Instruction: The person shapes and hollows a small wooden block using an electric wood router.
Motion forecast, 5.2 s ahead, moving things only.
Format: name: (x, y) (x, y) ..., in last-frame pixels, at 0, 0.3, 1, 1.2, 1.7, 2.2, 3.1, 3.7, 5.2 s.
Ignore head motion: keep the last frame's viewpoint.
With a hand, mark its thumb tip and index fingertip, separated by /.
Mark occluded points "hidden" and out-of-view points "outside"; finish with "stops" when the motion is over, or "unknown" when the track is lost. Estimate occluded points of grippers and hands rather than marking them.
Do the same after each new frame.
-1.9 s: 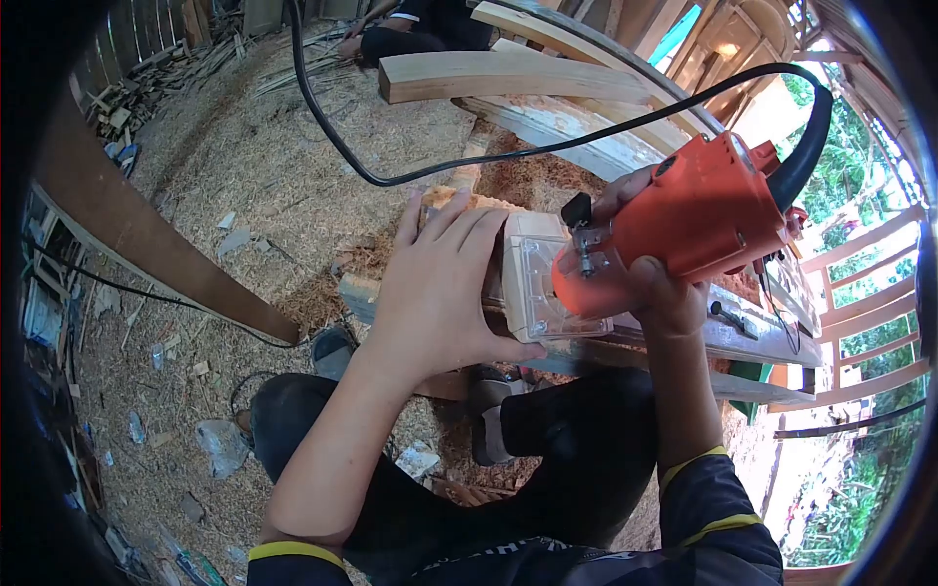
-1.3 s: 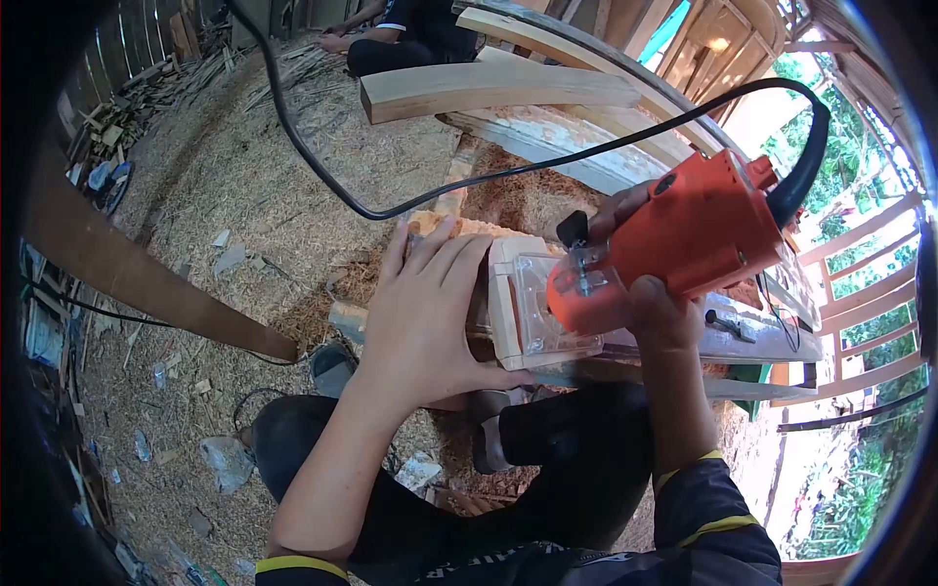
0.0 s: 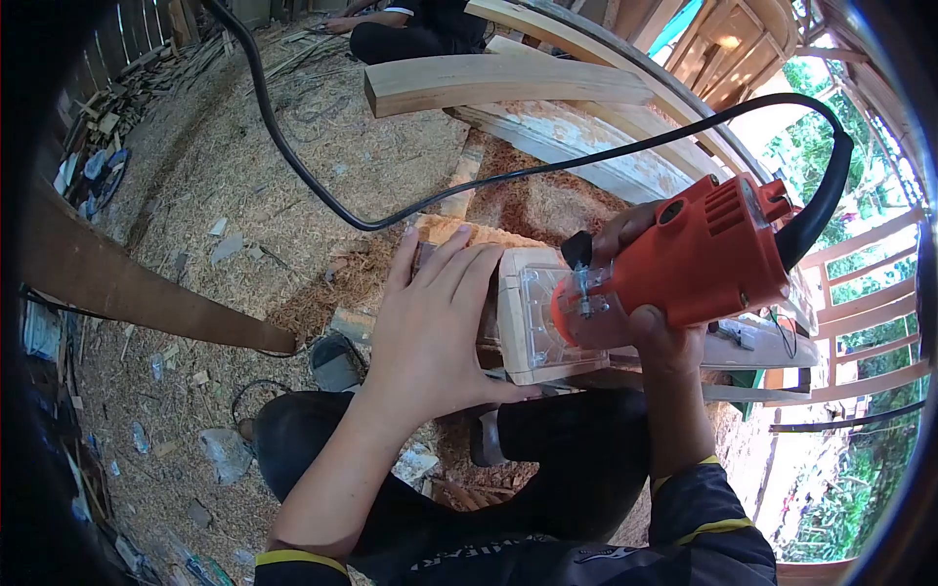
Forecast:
orange electric wood router: (671, 267) (672, 265) (682, 276) (677, 278) (675, 270) (684, 280) (683, 270) (693, 277) (655, 289)
small hollowed wooden block: (536, 316) (535, 317) (536, 318) (537, 318) (537, 318) (538, 318) (541, 319) (539, 317) (519, 339)
right hand: (620, 329)/(627, 223) (620, 321)/(636, 214) (636, 325)/(655, 206) (631, 326)/(648, 210) (637, 316)/(642, 214) (638, 324)/(649, 215) (635, 310)/(658, 208) (656, 307)/(678, 208) (641, 325)/(659, 199)

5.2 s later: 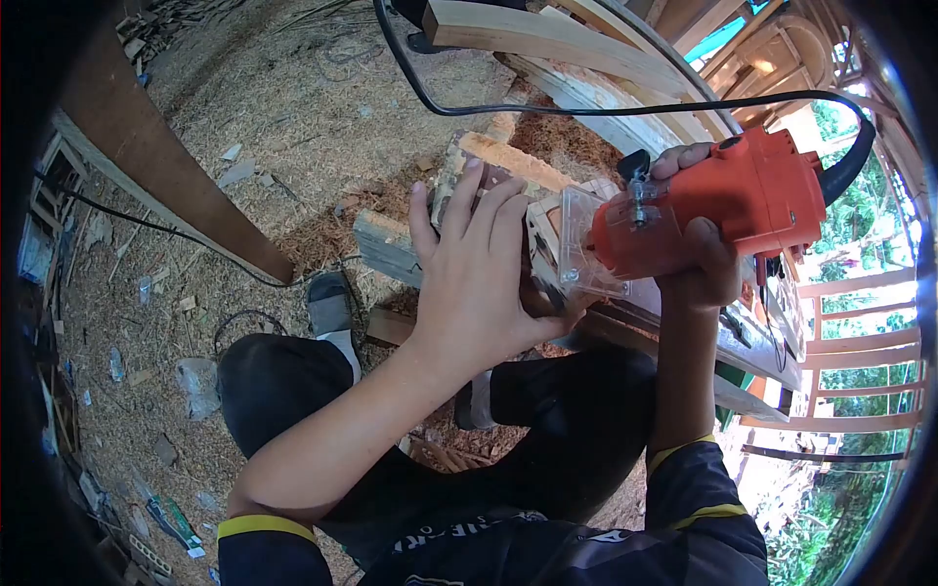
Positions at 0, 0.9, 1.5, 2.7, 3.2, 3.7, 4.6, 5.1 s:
orange electric wood router: (703, 208) (709, 191) (708, 188) (709, 187) (731, 201) (706, 199) (705, 184) (705, 184)
small hollowed wooden block: (557, 256) (564, 256) (563, 254) (568, 251) (574, 246) (565, 250) (558, 258) (557, 255)
right hand: (694, 232)/(708, 136) (671, 204)/(690, 126) (671, 199)/(689, 126) (673, 189)/(700, 126) (758, 192)/(759, 138) (676, 217)/(699, 129) (648, 193)/(681, 126) (655, 204)/(686, 120)

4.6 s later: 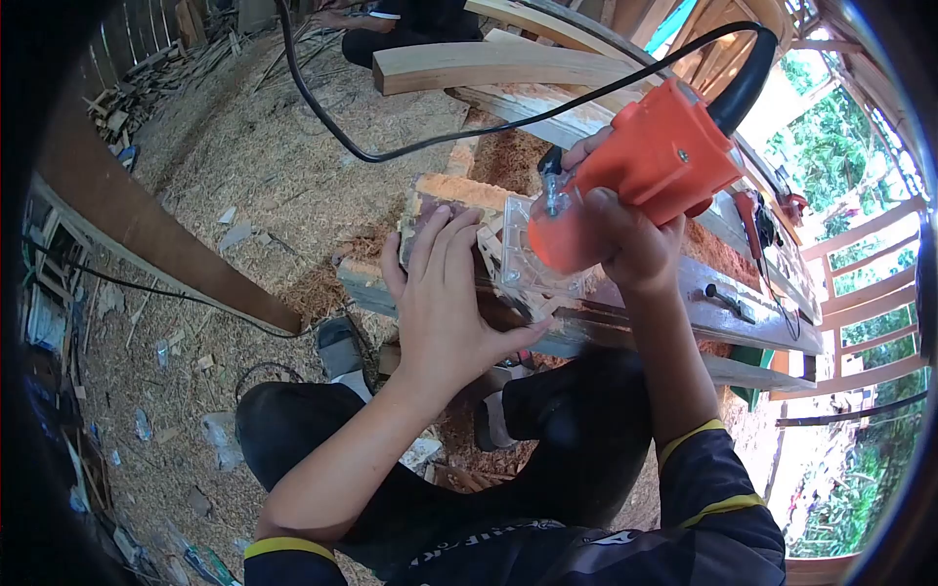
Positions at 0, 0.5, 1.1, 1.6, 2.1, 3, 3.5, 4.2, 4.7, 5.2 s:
orange electric wood router: (635, 176) (634, 176) (633, 173) (638, 176) (684, 174) (623, 170) (628, 169) stops
small hollowed wooden block: (516, 275) (515, 273) (517, 271) (520, 271) (529, 260) (515, 262) stops
right hand: (576, 200)/(602, 125) (582, 208)/(606, 118) (580, 209)/(603, 116) (586, 211)/(609, 119) (698, 165)/(682, 108) (580, 197)/(597, 111) (597, 192)/(608, 113) (579, 200)/(590, 125) (570, 200)/(597, 115) (574, 202)/(598, 116)

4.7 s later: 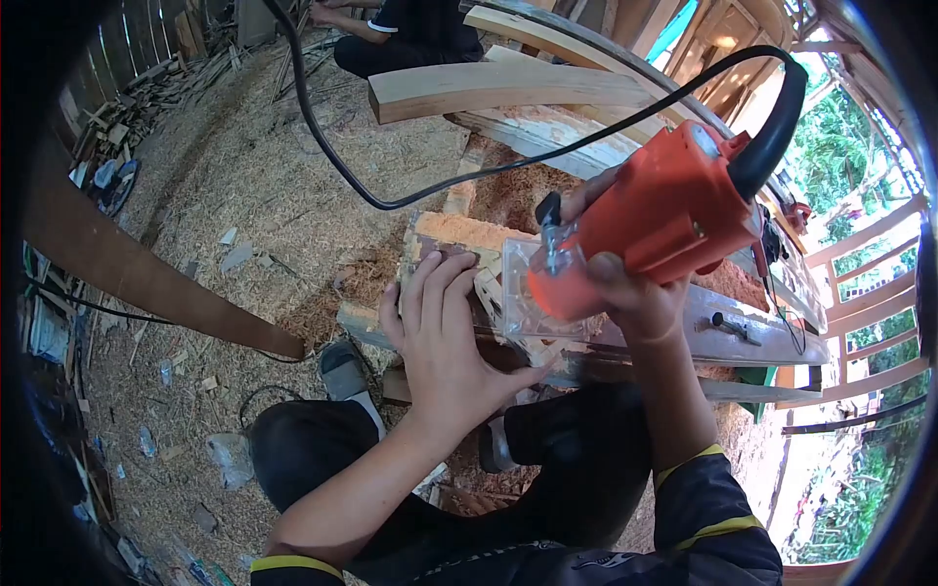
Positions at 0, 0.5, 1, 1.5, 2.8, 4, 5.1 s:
right hand: (577, 261)/(607, 162) (581, 266)/(609, 163) (587, 257)/(611, 157) (596, 245)/(616, 162) (588, 263)/(615, 160) (602, 254)/(623, 162) (585, 255)/(599, 158)

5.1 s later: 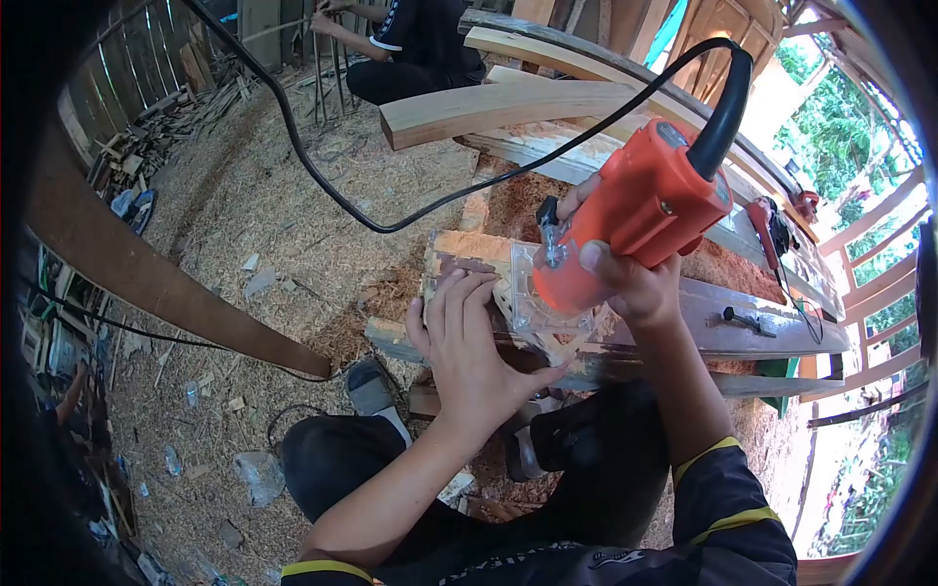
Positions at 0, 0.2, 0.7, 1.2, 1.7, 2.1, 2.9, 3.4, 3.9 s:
orange electric wood router: (630, 215) (636, 219) (624, 210) (627, 208) (623, 207) (628, 209) (655, 215) (638, 217) (635, 206)
right hand: (586, 258)/(593, 170) (591, 257)/(601, 171) (576, 253)/(589, 169) (575, 249)/(594, 162) (577, 253)/(590, 162) (582, 253)/(597, 163) (644, 235)/(640, 154) (604, 245)/(618, 166) (597, 227)/(616, 148)

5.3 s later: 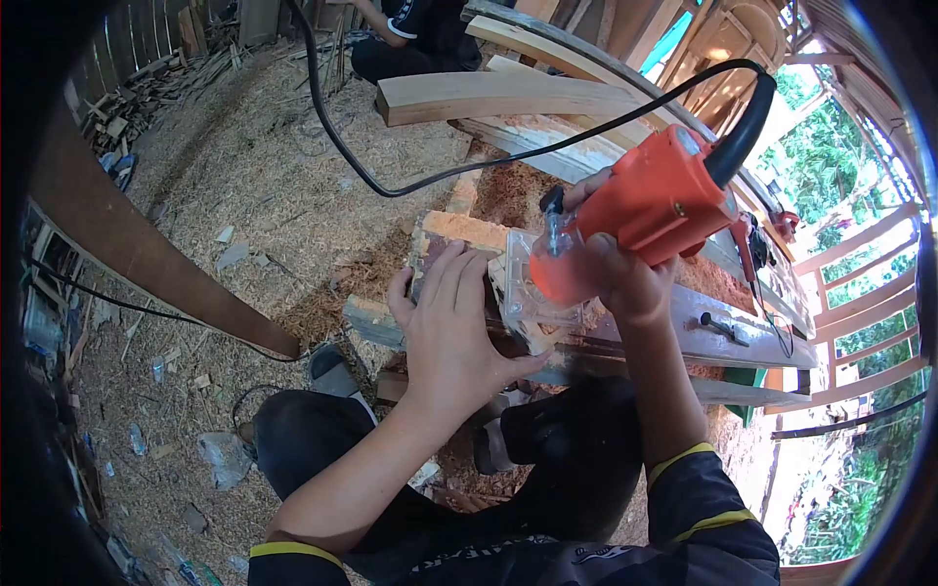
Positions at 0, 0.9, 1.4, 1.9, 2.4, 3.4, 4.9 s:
orange electric wood router: (633, 214) (629, 211) (685, 207) (756, 253) (766, 271) (765, 301) (767, 272)
small hollowed wooden block: (525, 306) (526, 303) (538, 297) (525, 260) (521, 286) (524, 294) (424, 297)
left hand: (533, 354)/(485, 257) (535, 354)/(485, 256) (536, 358)/(487, 261) (551, 310)/(468, 166) (503, 334)/(543, 226) (486, 339)/(570, 237) (379, 264)/(404, 175)
right hand: (579, 240)/(603, 168) (574, 236)/(598, 168) (692, 212)/(685, 147) (781, 245)/(782, 199) (777, 265)/(781, 213) (766, 295)/(768, 273) (781, 262)/(785, 217)

